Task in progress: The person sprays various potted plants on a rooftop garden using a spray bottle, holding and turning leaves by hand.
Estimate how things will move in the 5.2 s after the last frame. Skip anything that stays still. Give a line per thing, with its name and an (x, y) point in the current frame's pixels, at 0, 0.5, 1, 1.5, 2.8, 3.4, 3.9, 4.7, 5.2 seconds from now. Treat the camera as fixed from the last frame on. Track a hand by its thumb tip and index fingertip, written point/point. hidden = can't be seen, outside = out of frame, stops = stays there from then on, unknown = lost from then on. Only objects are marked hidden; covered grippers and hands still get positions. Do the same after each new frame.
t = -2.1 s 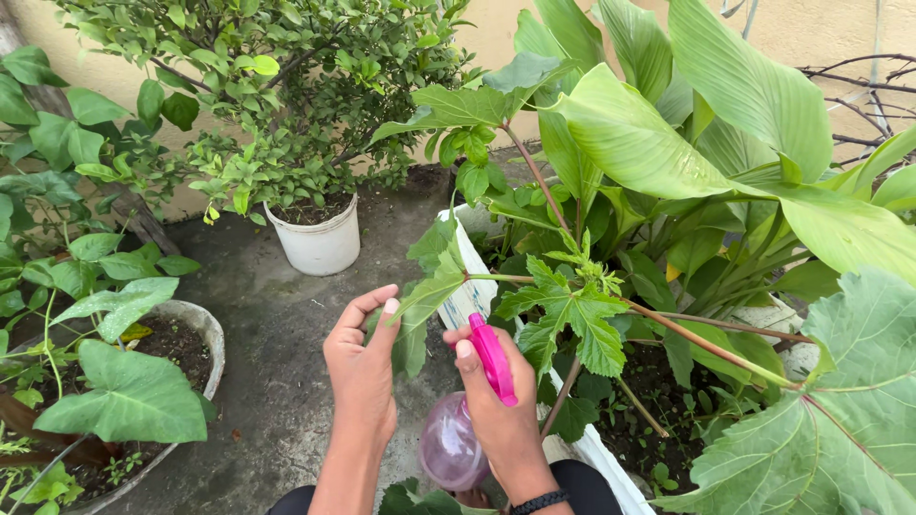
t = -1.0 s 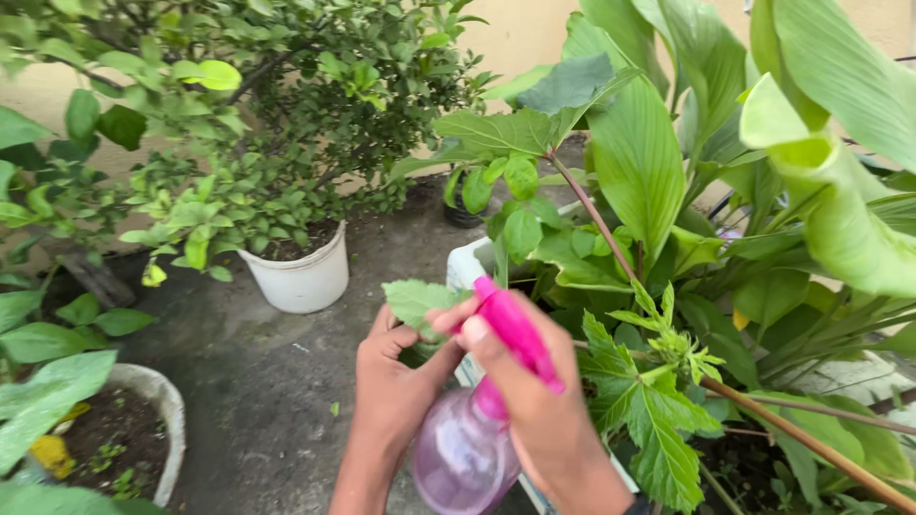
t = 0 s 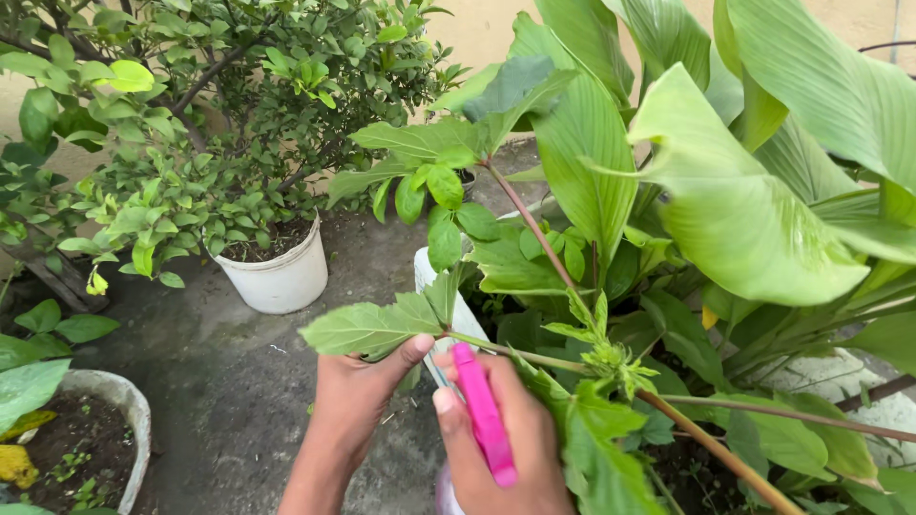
pink spray bottle: (475, 443) (460, 450) (466, 461) (459, 465) (417, 412) (394, 432) (389, 435) (406, 440) (385, 453)
lobed green okra leaf: (389, 322) (376, 328) (370, 336) (371, 337) (383, 313) (383, 313) (383, 313) (462, 294) (428, 295)
left hand: (425, 343)/(422, 324) (417, 340)/(412, 323) (418, 345)/(417, 327) (407, 349)/(419, 354) (421, 438)/(408, 343) (419, 454)/(411, 331) (401, 395)/(404, 314) (376, 339)/(414, 333) (347, 343)/(388, 343)
right hand: (443, 399)/(451, 367) (423, 389)/(427, 387) (427, 394)/(435, 381) (415, 398)/(421, 404) (425, 351)/(441, 325) (392, 366)/(406, 331) (446, 352)/(459, 298) (503, 328)/(522, 267) (483, 326)/(502, 307)

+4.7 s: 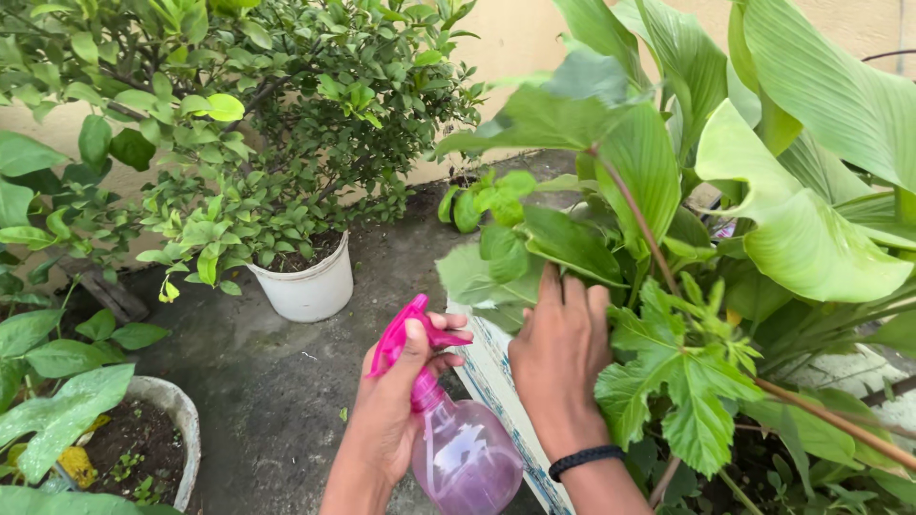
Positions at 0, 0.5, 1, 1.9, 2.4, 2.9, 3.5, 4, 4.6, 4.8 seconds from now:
pink spray bottle: (444, 415) (427, 424) (420, 426) (431, 421) (390, 413) (380, 412) (390, 416) (401, 412) (426, 416) (429, 418)
lobed green okra leaf: (501, 279) (470, 279) (472, 291) (489, 307) (466, 312) (455, 294) (465, 287) (477, 290) (488, 281) (487, 281)
left hand: (419, 321)/(450, 319) (393, 323)/(428, 326) (447, 354)/(448, 360) (423, 338)/(426, 339) (380, 337)/(385, 329) (363, 344)/(367, 326) (402, 361)/(401, 359) (404, 343)/(410, 345) (453, 365)/(452, 368) (454, 363)/(452, 353)
right hand: (531, 317)/(550, 260) (513, 315)/(531, 298) (500, 324)/(517, 308) (509, 339)/(497, 269) (481, 342)/(461, 277) (480, 311)/(492, 267) (485, 306)/(488, 303) (494, 330)/(493, 255) (519, 320)/(520, 248) (512, 303)/(524, 263)

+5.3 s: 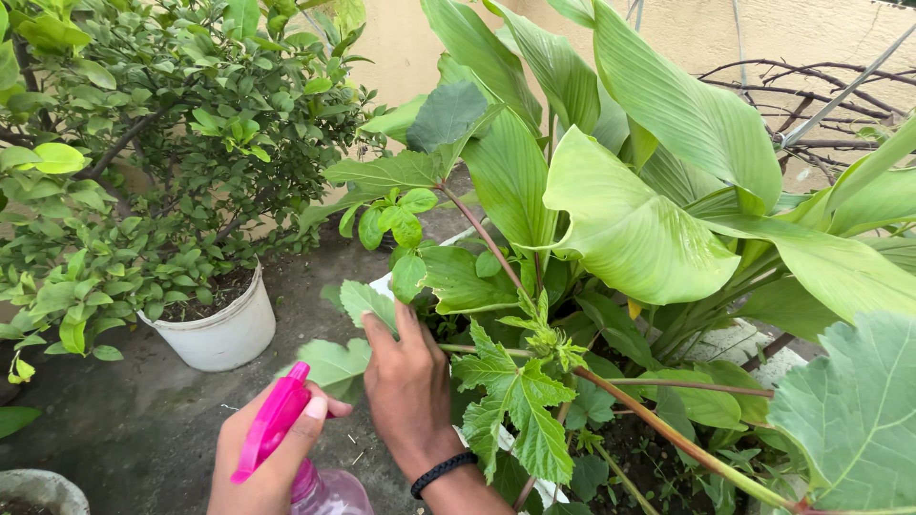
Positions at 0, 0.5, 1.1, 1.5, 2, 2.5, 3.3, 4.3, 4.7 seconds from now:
pink spray bottle: (302, 472) (286, 467) (266, 473) outside outside outside outside outside outside
lobed green okra leaf: (351, 336) (334, 338) (341, 358) (342, 388) (404, 409) (371, 438) (363, 399) (377, 424) (384, 416)
left hand: (318, 407)/(326, 404) (282, 394)/(301, 389) (235, 398)/(266, 375) (154, 458)/(183, 417) (166, 487)/(200, 470) outside/(259, 470) (198, 488)/(213, 444) (272, 474)/(290, 436) (280, 471)/(292, 431)
right hand: (381, 342)/(371, 312) (373, 384)/(359, 300) (420, 362)/(416, 304) (479, 345)/(448, 294) (458, 375)/(457, 364) (414, 388)/(407, 368) (375, 347)/(412, 355) (404, 383)/(392, 361) (398, 366)/(399, 339)

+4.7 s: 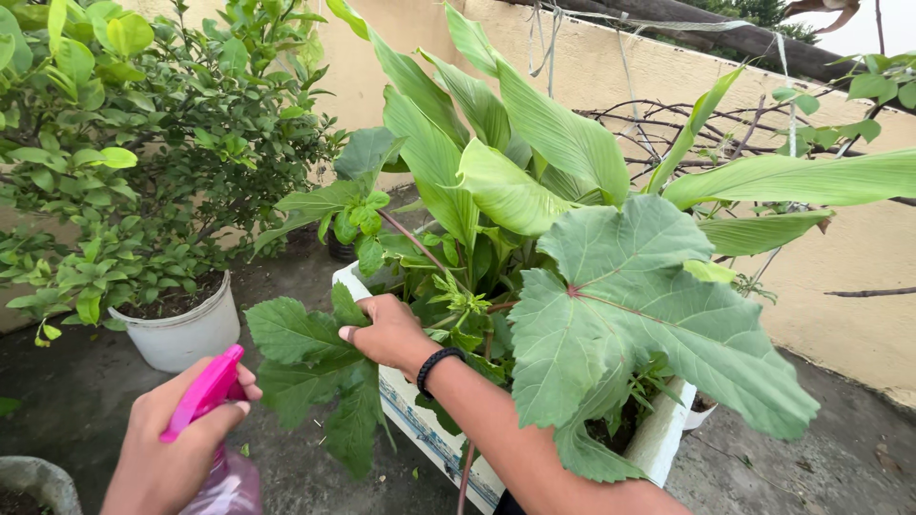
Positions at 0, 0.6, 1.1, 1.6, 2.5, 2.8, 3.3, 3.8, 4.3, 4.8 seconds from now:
pink spray bottle: (218, 451) (244, 464) (256, 474) (264, 471) (212, 470) (77, 499) outside hidden hidden hidden
lobed green okra leaf: (326, 366) (328, 365) (330, 352) (334, 352) (324, 354) (297, 368) (297, 368) hidden hidden hidden
left hand: (238, 411)/(249, 381) (257, 421)/(266, 404) (276, 438)/(279, 433) (274, 459)/(294, 431) (212, 416)/(211, 410) (23, 388)/outside unknown
right hand: (341, 335)/(344, 315) (346, 329)/(347, 310) (353, 319)/(348, 305) (356, 320)/(355, 303) (300, 332)/(311, 286) outside unknown

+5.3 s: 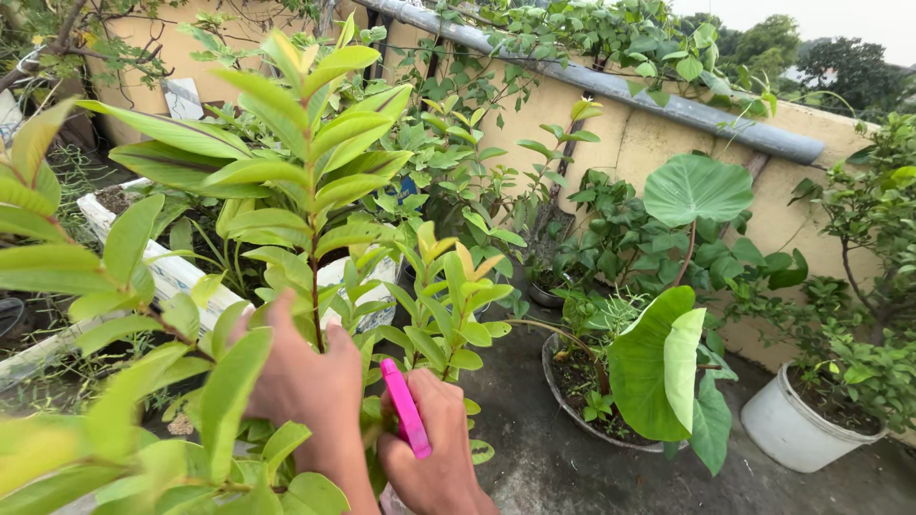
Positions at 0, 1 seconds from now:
pink spray bottle: (408, 451) (441, 456)
left hand: (330, 326)/(280, 296) (360, 362)/(283, 298)
right hand: (398, 434)/(399, 411) (422, 424)/(419, 373)

